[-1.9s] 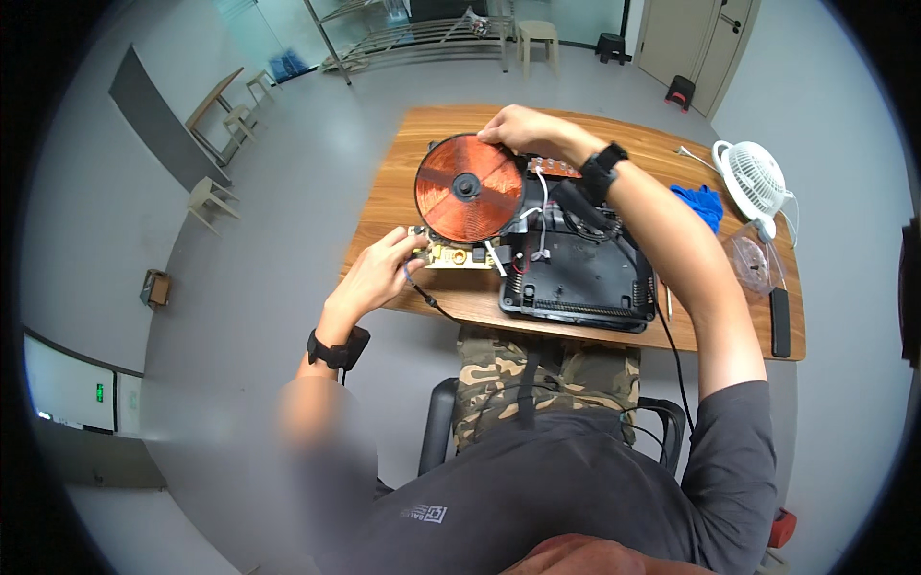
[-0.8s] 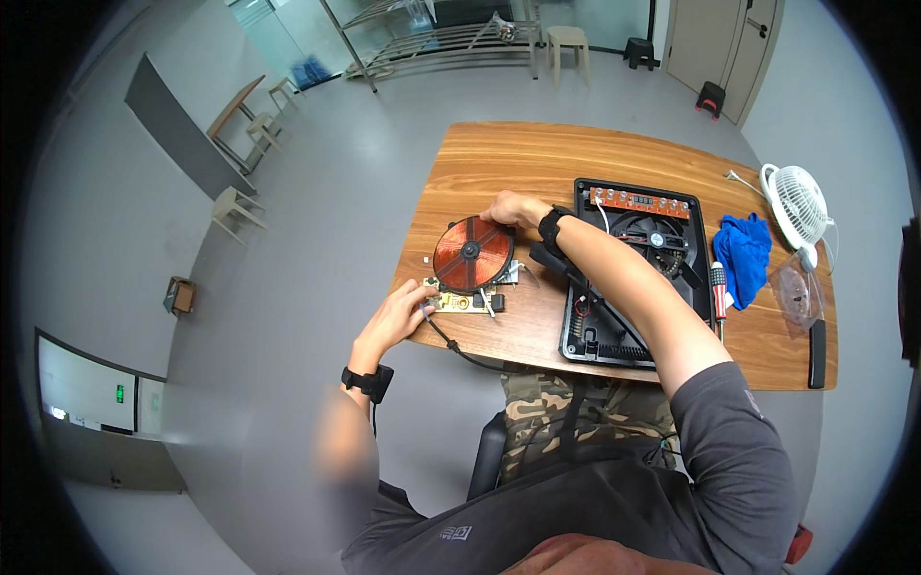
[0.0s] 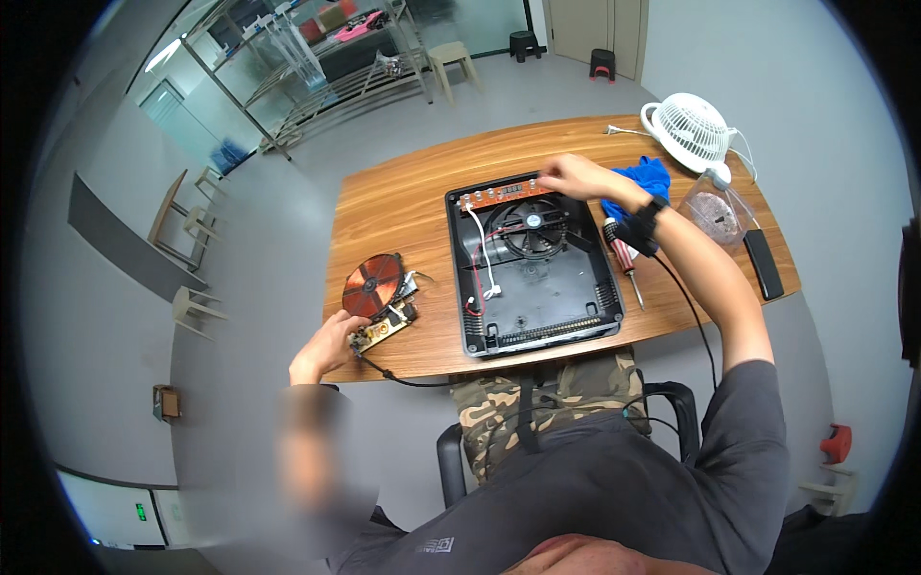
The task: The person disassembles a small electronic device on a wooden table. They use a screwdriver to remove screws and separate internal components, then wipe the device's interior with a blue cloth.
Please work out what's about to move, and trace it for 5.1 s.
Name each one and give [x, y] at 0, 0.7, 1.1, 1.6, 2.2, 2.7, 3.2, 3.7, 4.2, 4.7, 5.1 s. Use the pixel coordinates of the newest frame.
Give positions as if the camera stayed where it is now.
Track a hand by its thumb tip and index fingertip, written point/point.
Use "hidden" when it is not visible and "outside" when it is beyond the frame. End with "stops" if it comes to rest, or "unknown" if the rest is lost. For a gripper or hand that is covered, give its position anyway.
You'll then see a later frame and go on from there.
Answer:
red and white screwdriver: [623, 259] [620, 264] [628, 171] [576, 166] [570, 174] [568, 173] [566, 176] [566, 178] [544, 184] [550, 178] [554, 183]
left hand: [351, 346]/[367, 322] [478, 247]/[477, 238] [530, 224]/[532, 209] [538, 229]/[539, 217] stops
right hand: [540, 185]/[546, 182] [597, 244]/[612, 230] [621, 152]/[629, 134] [565, 152]/[579, 139] [563, 156]/[580, 145] [560, 156]/[575, 142] [546, 158]/[570, 148] [561, 156]/[576, 150] [543, 160]/[561, 152] [549, 148]/[571, 142] [563, 156]/[566, 137]

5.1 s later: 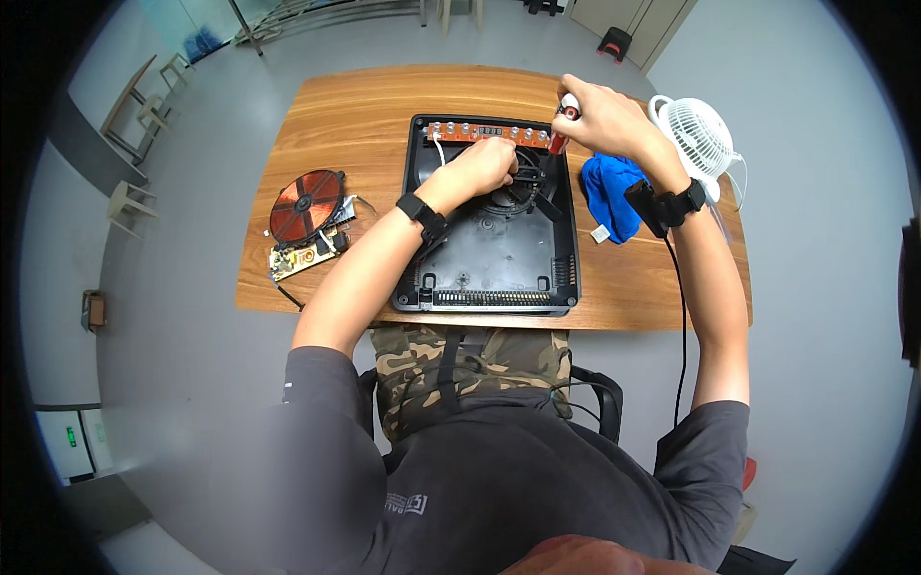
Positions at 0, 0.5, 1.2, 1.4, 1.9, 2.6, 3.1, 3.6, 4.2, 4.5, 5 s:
right hand: [561, 114]/[571, 96] [568, 120]/[578, 99] [540, 112]/[555, 111] [551, 109]/[546, 97] [555, 112]/[566, 105] [554, 107]/[576, 104] [553, 109]/[555, 109] [563, 112]/[579, 101] [551, 103]/[554, 88] [569, 122]/[587, 111] [551, 108]/[563, 109]

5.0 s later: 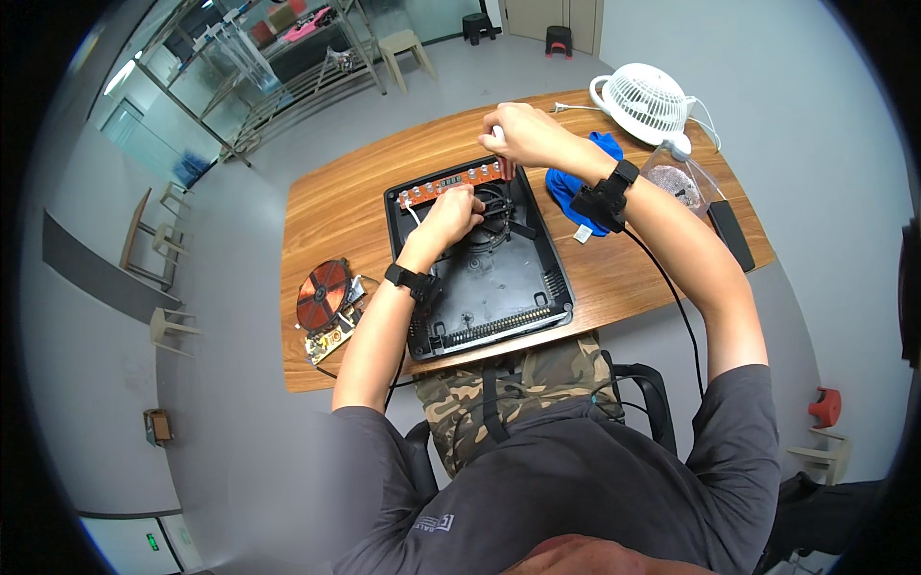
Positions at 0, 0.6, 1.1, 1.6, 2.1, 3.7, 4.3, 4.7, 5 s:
red and white screwdriver: [505, 167] [511, 163] [514, 166] [503, 141] [458, 177] [431, 189] [429, 191] [425, 189] [420, 184]
left hand: [480, 220]/[481, 207] [486, 212]/[481, 203] [508, 204]/[504, 194] [451, 193]/[446, 191] [386, 250]/[385, 243] [437, 205]/[439, 191] [436, 207]/[436, 192] [437, 202]/[429, 188] [436, 198]/[423, 191]
right hand: [484, 141]/[498, 137] [505, 149]/[508, 127] [512, 148]/[516, 129] [498, 123]/[515, 105] [450, 163]/[466, 142] [418, 177]/[427, 154] [412, 180]/[422, 156] [403, 168]/[417, 154] [392, 176]/[416, 151]

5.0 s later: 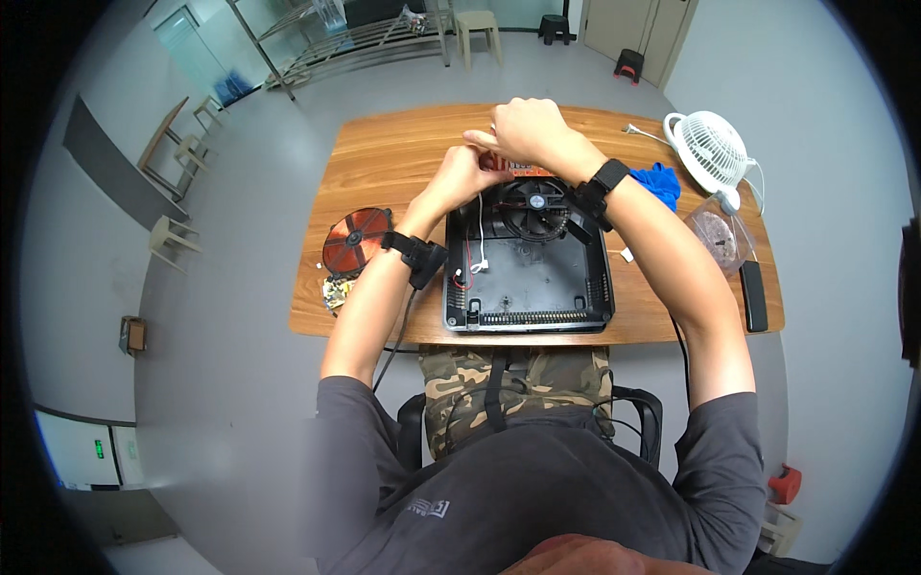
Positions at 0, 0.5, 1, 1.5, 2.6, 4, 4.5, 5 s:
red and white screwdriver: [501, 158] [497, 157] [517, 144] [503, 150] [503, 158] [499, 154] stops
left hand: [509, 176]/[496, 166] [512, 176]/[502, 164] [522, 174]/[515, 161] [516, 174]/[508, 162] [515, 177]/[507, 165] [517, 179]/[502, 165] stops
right hand: [477, 141]/[505, 125] [482, 140]/[511, 129] [497, 136]/[524, 118] [485, 133]/[511, 115] [486, 139]/[514, 124] [485, 143]/[509, 122] stops

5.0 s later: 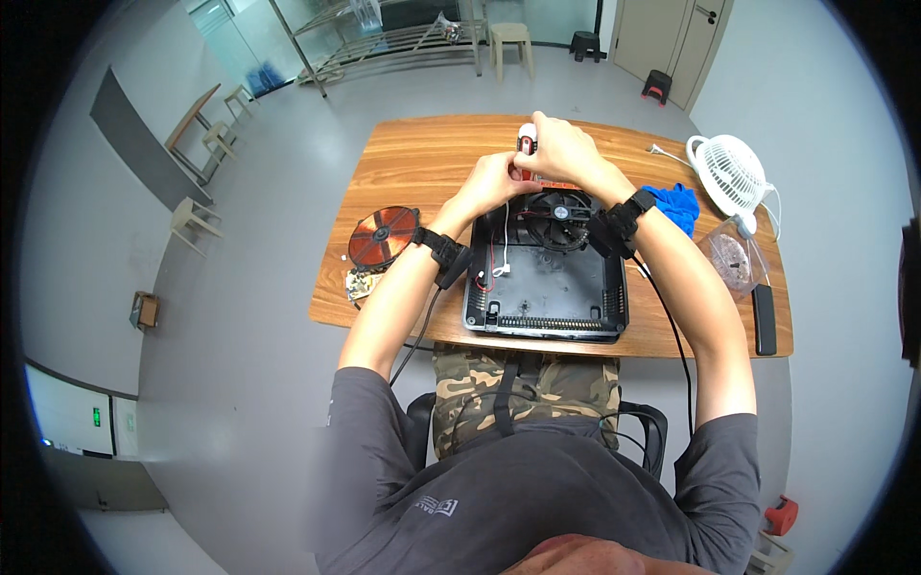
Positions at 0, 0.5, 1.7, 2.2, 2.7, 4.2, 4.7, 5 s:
red and white screwdriver: [521, 162] [524, 158] [533, 146] [524, 120] [647, 212] [625, 267] stops
black cooling fan: [561, 214] [561, 214] [561, 214] [561, 214] [561, 214] [562, 212] [561, 205] [553, 173]
left hand: [537, 189]/[521, 179] [542, 188]/[521, 175] [524, 200]/[520, 191] [455, 192]/[454, 188] [431, 220]/[429, 210] [536, 221]/[539, 204] [536, 214]/[539, 197] [525, 184]/[527, 162]
right hand: [512, 156]/[537, 132] [515, 153]/[539, 134] [525, 133]/[549, 119] [534, 89]/[560, 88] [629, 171]/[651, 160] [581, 221]/[588, 203] [585, 213]/[582, 195] [581, 183]/[582, 164]

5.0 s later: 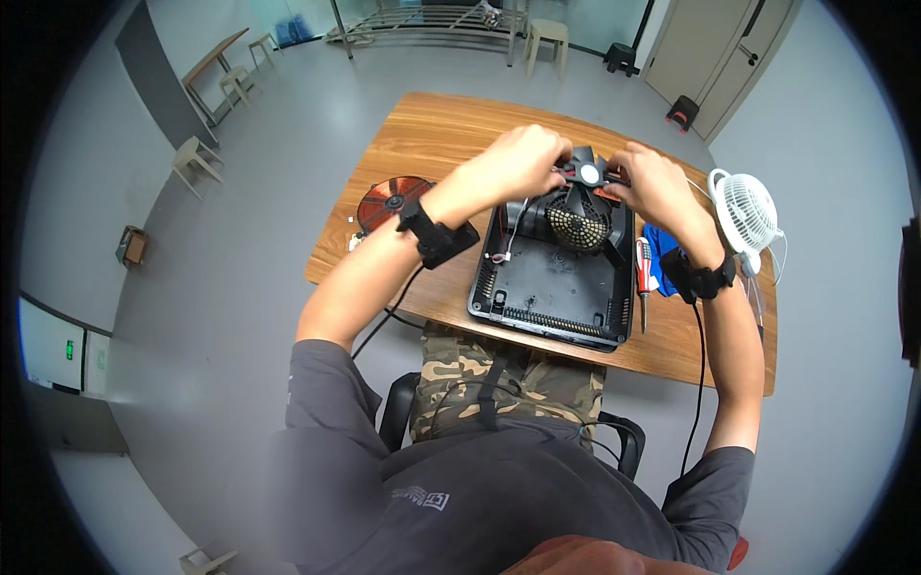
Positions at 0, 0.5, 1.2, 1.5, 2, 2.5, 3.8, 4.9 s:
black cooling fan: [589, 174] [482, 132] [458, 154] stops
white ribbon cable: [515, 227] [515, 227] [515, 227] [515, 227] [467, 224] [467, 218] [472, 211] hidden
left hand: [555, 179]/[560, 158] [453, 133]/[461, 119] [436, 159]/[443, 146] [443, 172]/[453, 164] [446, 214]/[456, 214] [463, 212]/[464, 206] [440, 217]/[468, 197] [555, 188]/[565, 170]
right hand: [610, 190]/[614, 171] [498, 138]/[509, 128] [474, 161]/[478, 155] [486, 200]/[486, 193] [474, 230]/[474, 224] [472, 217]/[484, 214] [485, 216]/[489, 209] [625, 254]/[643, 253]

